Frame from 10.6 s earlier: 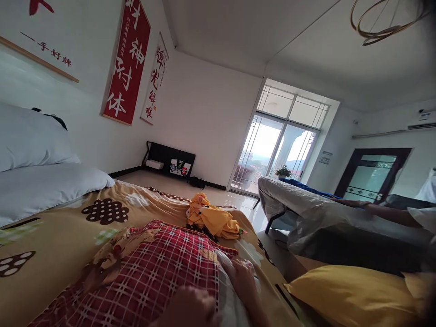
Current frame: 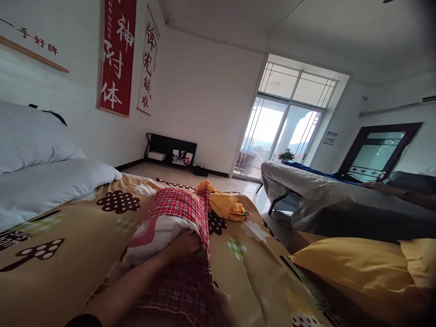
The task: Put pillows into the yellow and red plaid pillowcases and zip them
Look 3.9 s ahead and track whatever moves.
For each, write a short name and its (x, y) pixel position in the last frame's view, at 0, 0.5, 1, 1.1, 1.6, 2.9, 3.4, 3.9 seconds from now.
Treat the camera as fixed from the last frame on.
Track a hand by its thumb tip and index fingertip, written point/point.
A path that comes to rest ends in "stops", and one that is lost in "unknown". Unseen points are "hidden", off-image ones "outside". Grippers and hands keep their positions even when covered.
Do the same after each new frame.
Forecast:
red plaid pillowcase: (181, 209) (180, 205) (179, 201) (180, 200) (180, 199) (178, 209) (180, 205) (172, 251)
white patterned pillow: (162, 238) (171, 247) (185, 229) (185, 229) (189, 225) (173, 243) (171, 237) (167, 232)
left hand: (200, 253)/(201, 248) (156, 266)/(171, 266) (178, 233)/(189, 231) (177, 232)/(189, 230) (182, 227)/(192, 225) (158, 278)/(162, 279) (160, 267)/(161, 268) (152, 244)/(147, 250)

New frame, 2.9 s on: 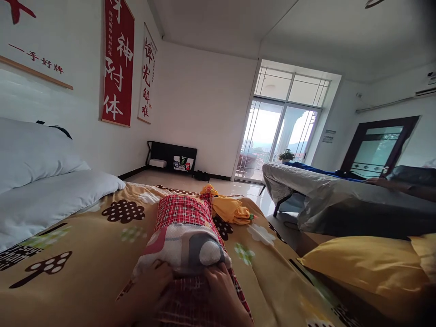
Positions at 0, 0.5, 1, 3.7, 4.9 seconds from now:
red plaid pillowcase: (184, 215) (185, 211) (180, 260) (204, 260) (225, 255)
white patterned pillow: (183, 250) (183, 243) (179, 238) hidden hidden
left hand: (167, 288)/(171, 289) (170, 276)/(170, 277) (160, 252)/(155, 259) outside/(179, 320) (156, 174)/(153, 177)
right hand: (208, 285)/(201, 284) (203, 257)/(210, 269) (202, 250)/(203, 253) (249, 218)/(243, 216) (337, 227)/(336, 231)

